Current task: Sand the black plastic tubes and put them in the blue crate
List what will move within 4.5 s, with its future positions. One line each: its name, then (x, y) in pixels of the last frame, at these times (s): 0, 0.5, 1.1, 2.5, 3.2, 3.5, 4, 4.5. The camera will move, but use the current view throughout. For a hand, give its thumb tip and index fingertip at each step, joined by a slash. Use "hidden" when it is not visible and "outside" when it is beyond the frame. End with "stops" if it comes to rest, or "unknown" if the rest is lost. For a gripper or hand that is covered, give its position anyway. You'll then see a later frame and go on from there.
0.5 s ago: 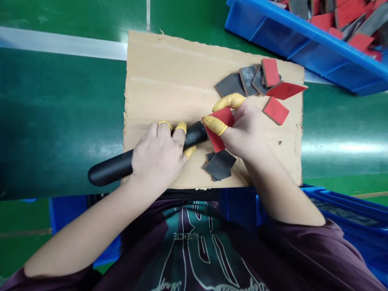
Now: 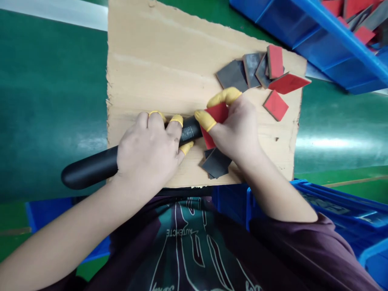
red sanding pad: (215, 124) (215, 127) (215, 124) (257, 122) (208, 122) (198, 127) (200, 126) (192, 119)
left hand: (175, 146)/(170, 134) (177, 147)/(172, 136) (177, 149)/(172, 137) (178, 146)/(173, 131) (168, 149)/(161, 132) (167, 149)/(162, 133) (165, 149)/(161, 133) (165, 148)/(159, 132)
right hand: (197, 118)/(211, 117) (197, 118)/(212, 119) (196, 118)/(208, 116) (241, 115)/(250, 102) (201, 136)/(203, 99) (195, 140)/(197, 117) (188, 141)/(186, 124) (189, 142)/(184, 126)

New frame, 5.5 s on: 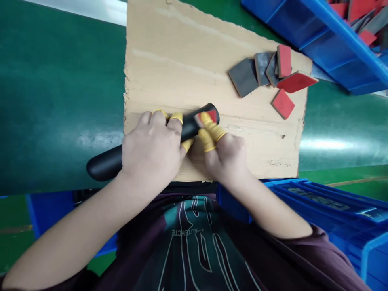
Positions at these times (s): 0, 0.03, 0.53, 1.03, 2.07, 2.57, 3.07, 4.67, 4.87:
black plastic tube: (153, 143) (154, 143) (153, 145) (153, 144) hidden hidden (156, 137) (165, 153) (166, 156)
red sanding pad: (206, 120) (196, 127) (213, 117) (215, 107) (194, 122) (198, 124) (190, 126) (152, 164) (189, 127)
right hand: (201, 131)/(193, 118) (199, 132)/(191, 120) (206, 129)/(196, 117) (204, 130)/(196, 116) (194, 135)/(191, 125) (200, 133)/(196, 118) (195, 131)/(191, 117) (156, 187)/(152, 177) (186, 150)/(173, 138)

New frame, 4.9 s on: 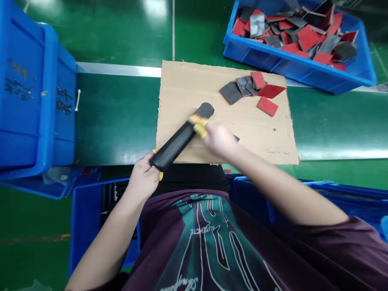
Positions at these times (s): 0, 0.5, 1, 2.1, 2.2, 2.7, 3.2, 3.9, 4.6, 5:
black plastic tube: (182, 137) (181, 137) (180, 136) (190, 135) (189, 138) (180, 139) (183, 140) (187, 144) (187, 144) (190, 145)
red sanding pad: (196, 120) (196, 120) (164, 157) (172, 164) (186, 135) (210, 112) (167, 162) (187, 139) (203, 122) (214, 116)
left hand: (159, 171)/(167, 157) (165, 169)/(164, 166) (171, 168)/(164, 171) (158, 170)/(163, 152) (159, 170)/(163, 152) (158, 163)/(162, 151) (169, 169)/(166, 166) (167, 173)/(174, 164) (166, 174)/(173, 164) (163, 172)/(171, 160)
right hand: (194, 134)/(186, 130) (192, 133)/(185, 125) (172, 158)/(168, 150) (184, 157)/(180, 154) (189, 145)/(183, 140) (202, 119)/(196, 113) (177, 162)/(172, 157) unknown

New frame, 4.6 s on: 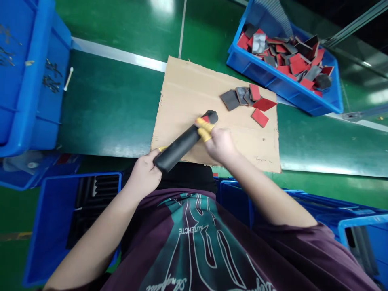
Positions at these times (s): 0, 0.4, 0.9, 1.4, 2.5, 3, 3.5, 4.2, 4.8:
black plastic tube: (186, 141) (188, 144) (189, 142) (190, 144) (188, 145) (192, 144) (193, 145) (191, 147) (195, 150)
red sanding pad: (203, 122) (215, 118) (225, 116) (207, 129) (217, 114) (213, 122) (207, 129) (190, 154) (203, 141)
left hand: (161, 170)/(169, 161) (158, 168)/(167, 156) (162, 165)/(166, 159) (172, 168)/(169, 169) (159, 170)/(162, 160) (156, 171)/(162, 165) (158, 170)/(164, 164) (170, 172)/(172, 159) (166, 171)/(175, 157)
right hand: (202, 130)/(196, 121) (204, 131)/(198, 125) (222, 117)/(217, 110) (206, 136)/(199, 131) (213, 122)/(206, 116) (207, 133)/(200, 126) (206, 136)/(201, 130) (196, 157)/(190, 148) (205, 142)/(200, 134)

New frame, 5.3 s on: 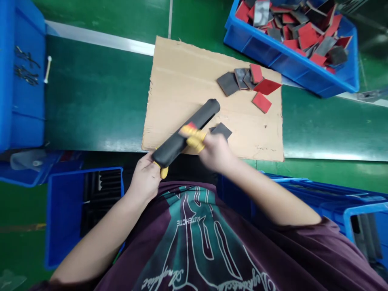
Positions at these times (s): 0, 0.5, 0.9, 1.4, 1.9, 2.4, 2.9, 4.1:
black plastic tube: (186, 134) (185, 131) (187, 131) (191, 131) (186, 126) (179, 117) (156, 112) (145, 141)
red sanding pad: (189, 129) (204, 113) (210, 108) (189, 133) (187, 127) (210, 114) (239, 105) (207, 141)
left hand: (167, 161)/(163, 162) (168, 155)/(160, 162) (170, 156)/(170, 156) (164, 157)/(172, 142) (171, 153)/(167, 157) (161, 148)/(163, 139) (198, 135)/(156, 77) (164, 142)/(167, 136)
right hand: (188, 141)/(181, 132) (197, 125)/(191, 115) (206, 116)/(201, 104) (190, 143)/(178, 129) (182, 148)/(172, 136) (202, 117)/(203, 99) (226, 123)/(234, 80) (185, 165)/(177, 136)

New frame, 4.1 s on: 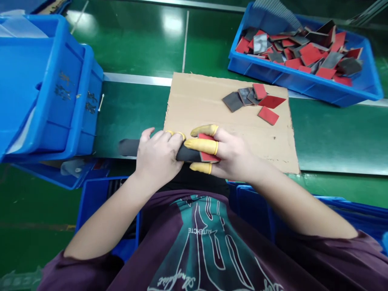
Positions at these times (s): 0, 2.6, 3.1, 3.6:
black plastic tube: (162, 150) hidden outside outside
red sanding pad: (209, 149) hidden outside outside

